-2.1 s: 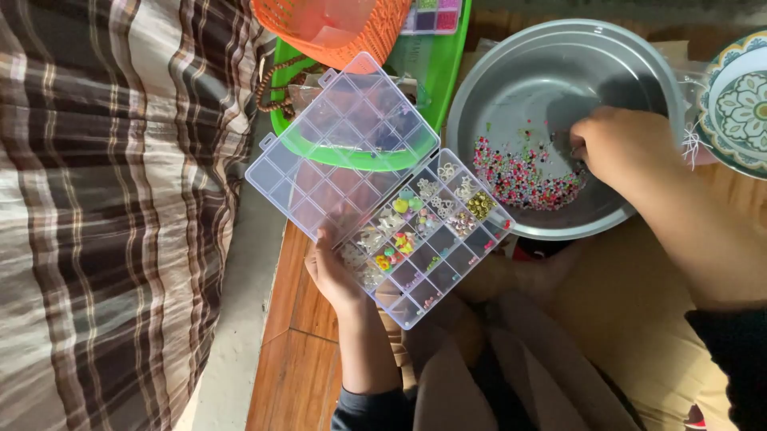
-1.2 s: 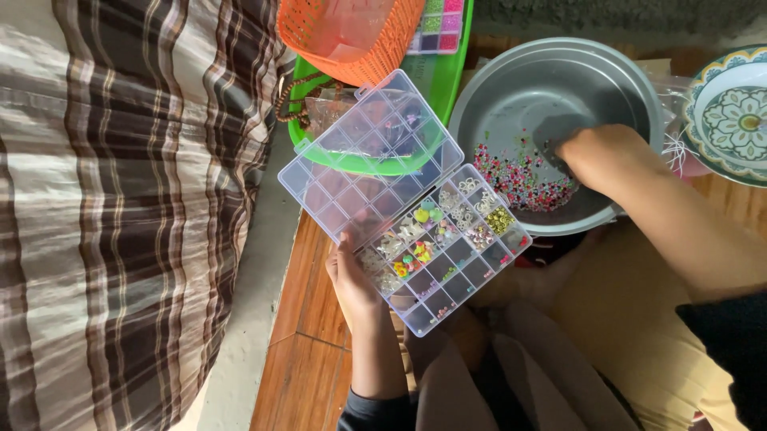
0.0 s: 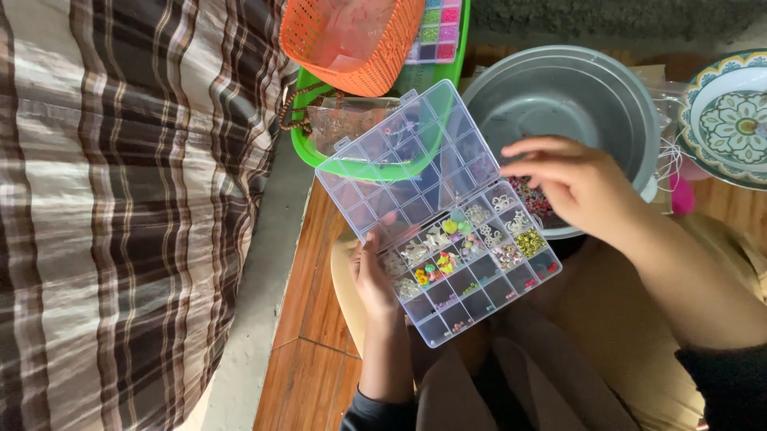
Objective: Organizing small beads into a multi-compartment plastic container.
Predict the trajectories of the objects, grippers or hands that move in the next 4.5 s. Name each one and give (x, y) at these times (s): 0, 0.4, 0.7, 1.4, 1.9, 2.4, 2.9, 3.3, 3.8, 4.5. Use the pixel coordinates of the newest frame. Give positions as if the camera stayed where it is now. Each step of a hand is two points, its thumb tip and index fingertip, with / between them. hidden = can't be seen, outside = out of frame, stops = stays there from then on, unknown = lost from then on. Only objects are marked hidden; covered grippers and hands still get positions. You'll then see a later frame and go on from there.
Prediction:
clear plastic compartment box with hinged lid: (443, 223) (429, 219) (420, 222) (427, 227) (455, 217) (454, 220) (453, 224) (471, 217) (462, 217) (459, 222)
left hand: (370, 239)/(390, 221) (361, 240)/(378, 220) (352, 242)/(373, 220) (360, 244)/(379, 223) (389, 232)/(406, 215) (387, 234)/(404, 217) (387, 238)/(405, 217) (400, 231)/(420, 209) (388, 236)/(408, 212) (387, 242)/(406, 221)
right hand: (541, 174)/(513, 167) (563, 199)/(566, 188) (556, 183)/(545, 176) (586, 192)/(568, 176) (514, 282)/(500, 273) (508, 282)/(492, 276) (544, 287)/(518, 284) (494, 349)/(465, 339) (519, 325)/(495, 326) (597, 281)/(584, 273)

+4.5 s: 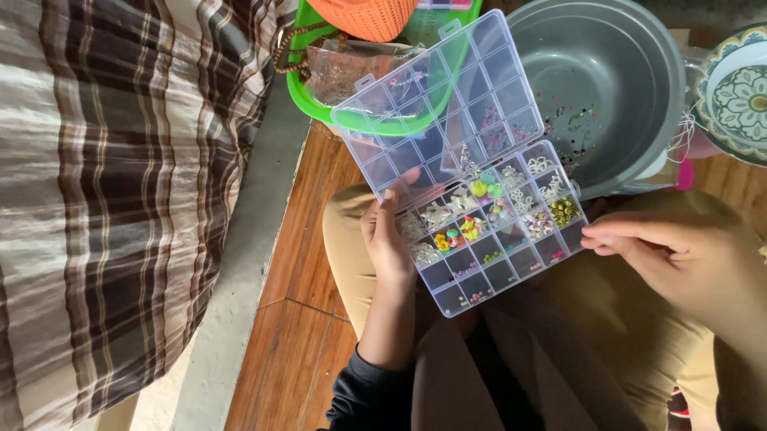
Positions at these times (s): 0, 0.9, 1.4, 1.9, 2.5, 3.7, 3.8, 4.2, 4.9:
clear plastic compartment box with hinged lid: (469, 180) (445, 188) (421, 197) (427, 198) (434, 191) (432, 188) (435, 188) (441, 190) (475, 177)
pinch of small colorful beads: hidden hidden hidden (590, 150) hidden hidden (572, 226) (570, 236) (493, 277)
left hand: (391, 198)/(412, 177) (367, 208)/(386, 192) (350, 215)/(372, 193) (356, 212)/(377, 192) (361, 208)/(375, 189) (355, 208)/(377, 186) (358, 208)/(381, 187) (365, 210)/(382, 194) (399, 190)/(421, 173)
right hand: (611, 240)/(598, 231) (611, 133)/(600, 118) (561, 155)/(544, 151) (607, 147)/(582, 133) (602, 176)/(583, 158) (586, 226)/(565, 220) (588, 221)/(564, 213) (584, 231)/(559, 223) (499, 274)/(484, 266)

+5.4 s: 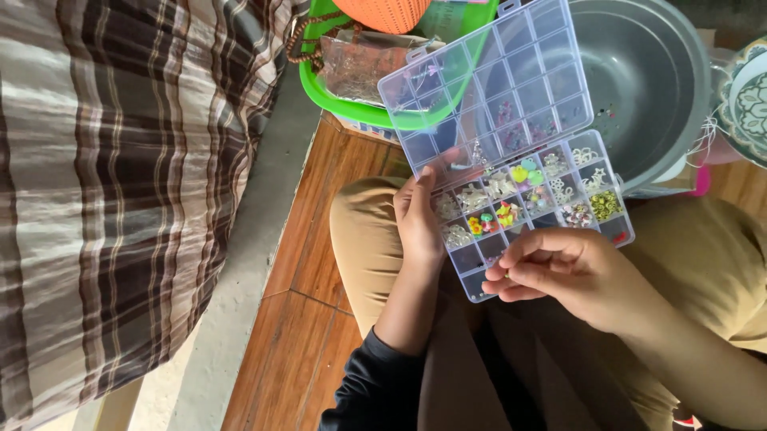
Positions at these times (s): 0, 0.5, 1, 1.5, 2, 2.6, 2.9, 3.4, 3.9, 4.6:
clear plastic compartment box with hinged lid: (509, 162) (501, 161) (507, 166) (501, 167) (505, 170) (510, 171) (513, 173) (516, 174) (518, 175) (490, 165)
pinch of small colorful beads: hidden hidden hidden (562, 245) hidden hidden hidden hidden hidden (610, 238)
left hand: (427, 175)/(452, 156) (422, 174)/(444, 157) (427, 179)/(450, 160) (422, 180)/(446, 164) (426, 182)/(449, 166) (433, 181)/(457, 165) (435, 182)/(461, 165) (438, 182)/(464, 164) (439, 182)/(466, 163) (413, 180)/(434, 164)
right hand: (517, 270)/(508, 269) (561, 254)/(555, 248) (549, 245)/(532, 228) (578, 242)/(561, 234) (560, 239)/(541, 232) (543, 250)/(522, 245) (544, 252)/(521, 247) (552, 253)/(538, 244) (550, 252)/(540, 252) (628, 239)/(616, 226)

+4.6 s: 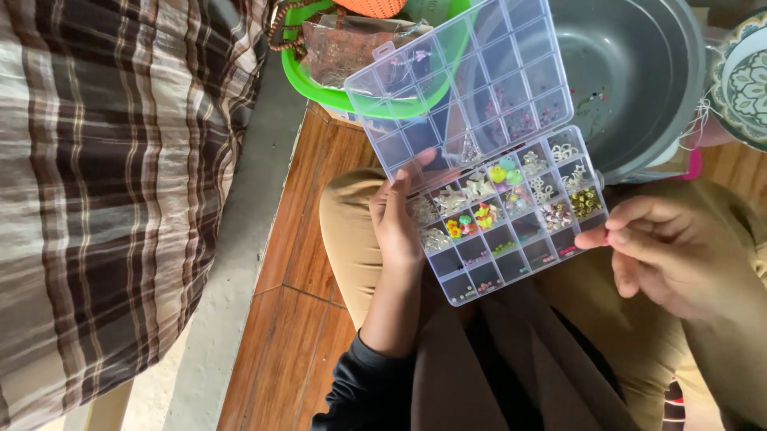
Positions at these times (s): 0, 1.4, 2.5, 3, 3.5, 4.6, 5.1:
clear plastic compartment box with hinged lid: (483, 162) (484, 161) (492, 161) (501, 165) (493, 162) (483, 169) (492, 174)
left hand: (403, 179)/(424, 161) (403, 177)/(427, 157) (413, 172)/(437, 155) (421, 178)/(445, 157) (414, 176)/(437, 159) (401, 183)/(423, 162) (408, 179)/(433, 164)
right hand: (626, 238)/(614, 225) (619, 247)/(604, 240) (575, 260)/(566, 249) (511, 254)/(483, 222) (502, 284)/(475, 250) (596, 260)/(594, 244) (590, 275)/(595, 267)

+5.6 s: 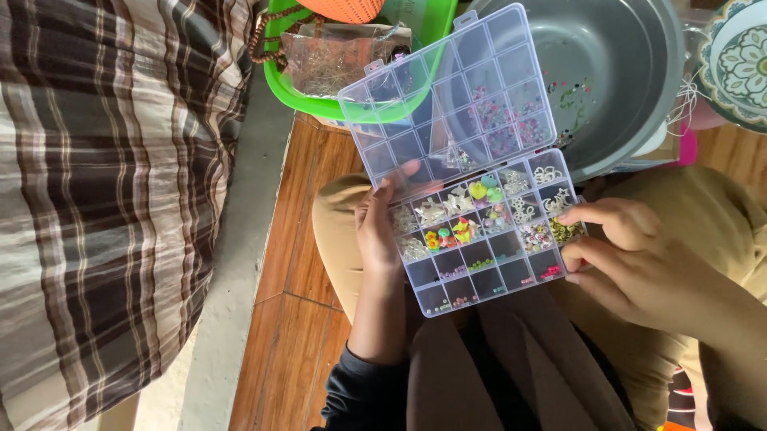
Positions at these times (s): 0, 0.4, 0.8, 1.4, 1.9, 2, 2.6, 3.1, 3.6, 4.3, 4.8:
clear plastic compartment box with hinged lid: (467, 177) (474, 179) (465, 174) (472, 171) (449, 172) (437, 173) (394, 180) (409, 181) (423, 178) (452, 169) (468, 171)
left hand: (386, 187)/(408, 169) (393, 186)/(418, 167) (386, 186)/(410, 166) (390, 181)/(415, 160) (376, 189)/(396, 170) (363, 189)/(386, 170) (319, 187)/(343, 192) (341, 196)/(360, 175) (354, 192)/(373, 173) (383, 185)/(403, 162) (394, 186)/(416, 164)
right hand: (575, 276)/(581, 273) (575, 275)/(573, 259) (578, 256)/(564, 242) (574, 270)/(588, 275) (601, 154)/(590, 134) (612, 113)/(606, 86) (539, 142)/(534, 134) (586, 135)/(563, 121) (593, 129)/(575, 114) (562, 232)/(545, 222) (484, 265)/(471, 251)

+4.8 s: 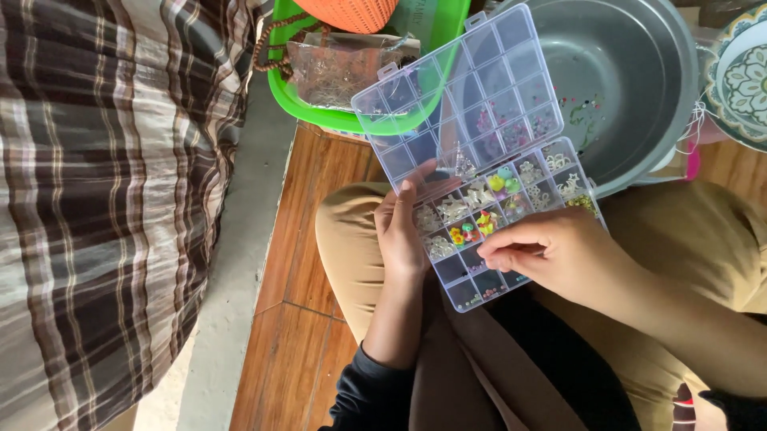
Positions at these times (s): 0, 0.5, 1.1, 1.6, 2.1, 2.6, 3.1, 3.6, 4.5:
clear plastic compartment box with hinged lid: (481, 172) (471, 171) (479, 168) (472, 167) (488, 168) (488, 170) (492, 171) (490, 160) (488, 166)
right hand: (497, 264)/(484, 250) (521, 264)/(512, 260) (520, 249)/(507, 241) (557, 262)/(548, 255) (500, 266)/(484, 258) (504, 258)/(495, 258) (498, 264)/(479, 259) (513, 287)/(493, 275) (553, 255)/(536, 241)

